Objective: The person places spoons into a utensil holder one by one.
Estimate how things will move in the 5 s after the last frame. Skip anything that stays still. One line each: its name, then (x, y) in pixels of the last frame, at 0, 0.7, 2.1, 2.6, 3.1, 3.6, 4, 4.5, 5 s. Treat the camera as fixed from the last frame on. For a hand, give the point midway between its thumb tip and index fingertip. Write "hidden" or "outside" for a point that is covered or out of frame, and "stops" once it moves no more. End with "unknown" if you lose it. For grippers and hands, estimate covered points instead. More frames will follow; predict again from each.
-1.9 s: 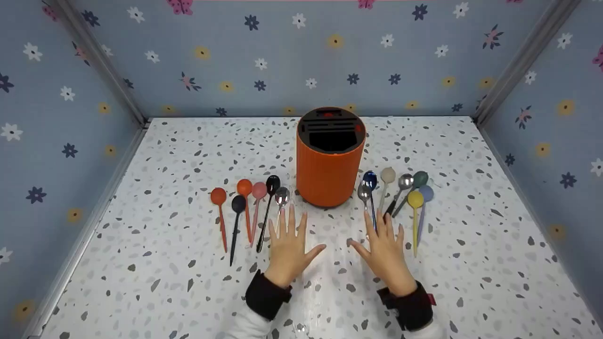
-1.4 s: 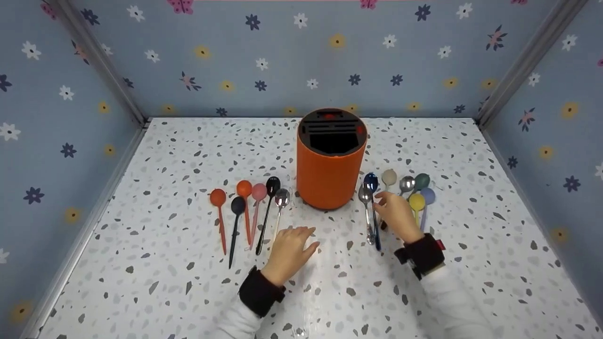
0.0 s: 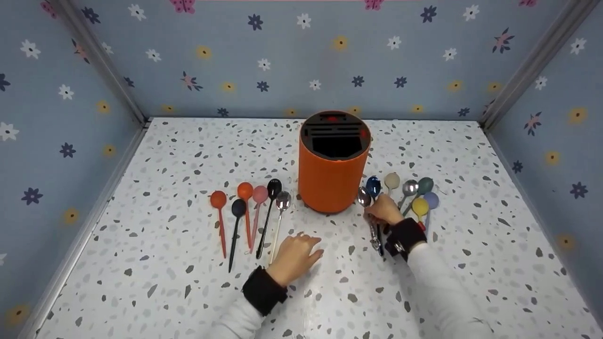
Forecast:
silver metal spoon: (368, 216) (376, 214) (368, 213) (367, 212) (370, 206) (373, 192) (376, 173) (377, 140) (373, 111)
left hand: (315, 240) (318, 239) (353, 232) (355, 234) (357, 228) (358, 217) (358, 201) (358, 169) (353, 140)
right hand: (361, 210) (368, 206) (359, 208) (358, 207) (363, 200) (366, 186) (369, 168) (370, 133) (366, 105)

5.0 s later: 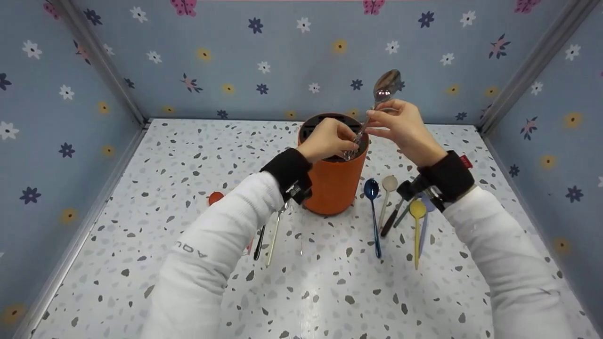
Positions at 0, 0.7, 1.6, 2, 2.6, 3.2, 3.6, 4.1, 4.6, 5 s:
silver metal spoon: (370, 114) (360, 105) (349, 139) stops
left hand: (351, 142) (343, 130) (332, 129) (328, 130) (337, 158) (353, 200) (360, 214) (365, 221) stops
right hand: (364, 107) (354, 100) (354, 116) (372, 122) (385, 139) (379, 163) (375, 177) (371, 187) (370, 192) (365, 199)

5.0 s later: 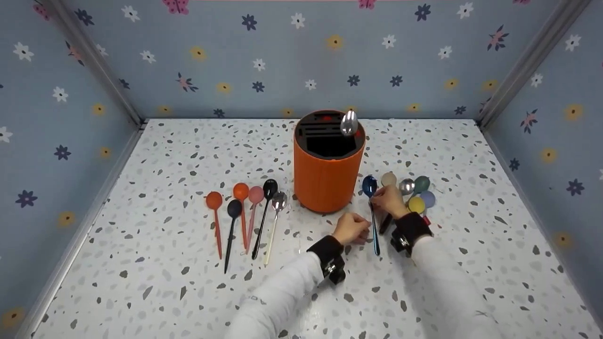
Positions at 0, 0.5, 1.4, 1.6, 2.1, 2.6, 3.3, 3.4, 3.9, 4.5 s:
shiny blue metal spoon: (373, 215) (373, 216) (373, 209) (372, 207) (371, 206) (372, 203) (374, 193) (375, 191) (377, 182) (377, 164)
left hand: (363, 221) (362, 221) (364, 223) (365, 223) (360, 224) (359, 221) (362, 214) (363, 213) (364, 204) (365, 188)
right hand: (363, 195) (366, 198) (367, 192) (367, 190) (366, 189) (367, 187) (370, 177) (370, 175) (373, 165) (375, 145)

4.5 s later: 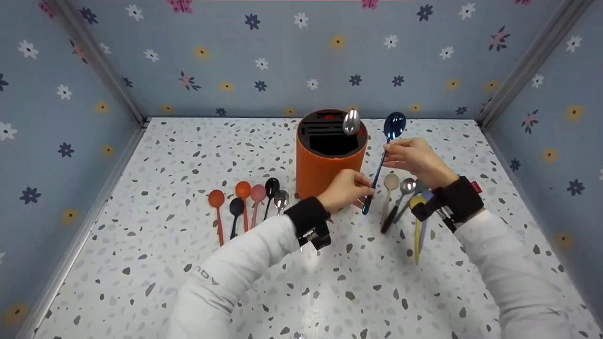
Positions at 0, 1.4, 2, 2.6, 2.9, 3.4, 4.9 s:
shiny blue metal spoon: (381, 162) (383, 102) (375, 93) (373, 101) (371, 105) (357, 128) (360, 125)
left hand: (368, 186) (357, 131) (349, 125) (349, 129) (351, 131) (342, 130) (360, 192)
right hand: (377, 144) (379, 87) (374, 80) (372, 86) (369, 91) (371, 114) (389, 154)

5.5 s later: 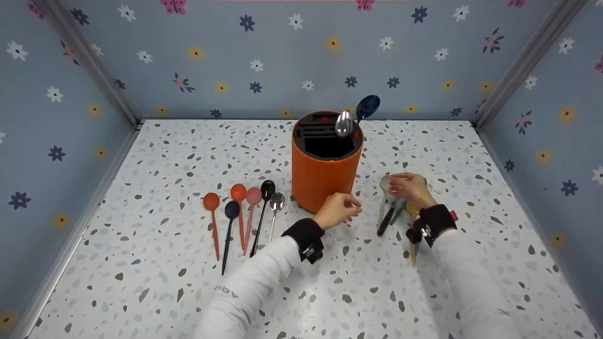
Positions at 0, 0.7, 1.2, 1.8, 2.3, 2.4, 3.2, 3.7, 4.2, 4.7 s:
beige plastic spoon: (383, 202) (383, 202) (383, 202) (381, 203) (376, 205) (376, 204) (371, 204) (372, 202) (373, 197) (374, 190)
left hand: (354, 205) (354, 215) (357, 215) (359, 213) (360, 210) (360, 210) (362, 217) (362, 216) (364, 212) (363, 207)
right hand: (385, 173) (380, 182) (378, 187) (375, 194) (371, 192) (370, 192) (365, 192) (366, 189) (368, 184) (369, 177)

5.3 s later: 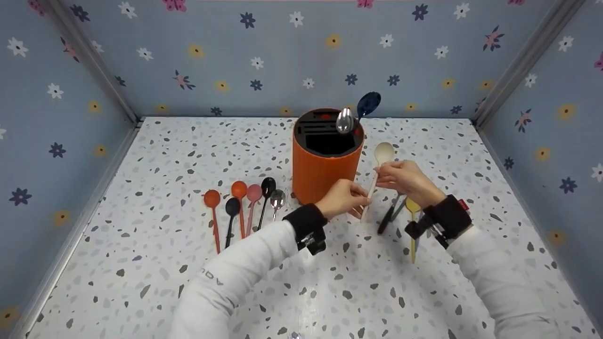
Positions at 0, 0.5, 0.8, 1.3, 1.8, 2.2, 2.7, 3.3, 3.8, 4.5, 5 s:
beige plastic spoon: (375, 179) (375, 167) (376, 155) (374, 134) (370, 110) (366, 103) (364, 108) (354, 136) stops
left hand: (364, 197) (364, 187) (363, 178) (360, 156) (355, 134) (352, 125) (352, 125) (339, 127) (343, 142) (353, 177) (354, 191)
right hand: (371, 166) (370, 154) (370, 144) (369, 121) (366, 98) (363, 90) (361, 94) (369, 120) (384, 133) (393, 154) (394, 170)

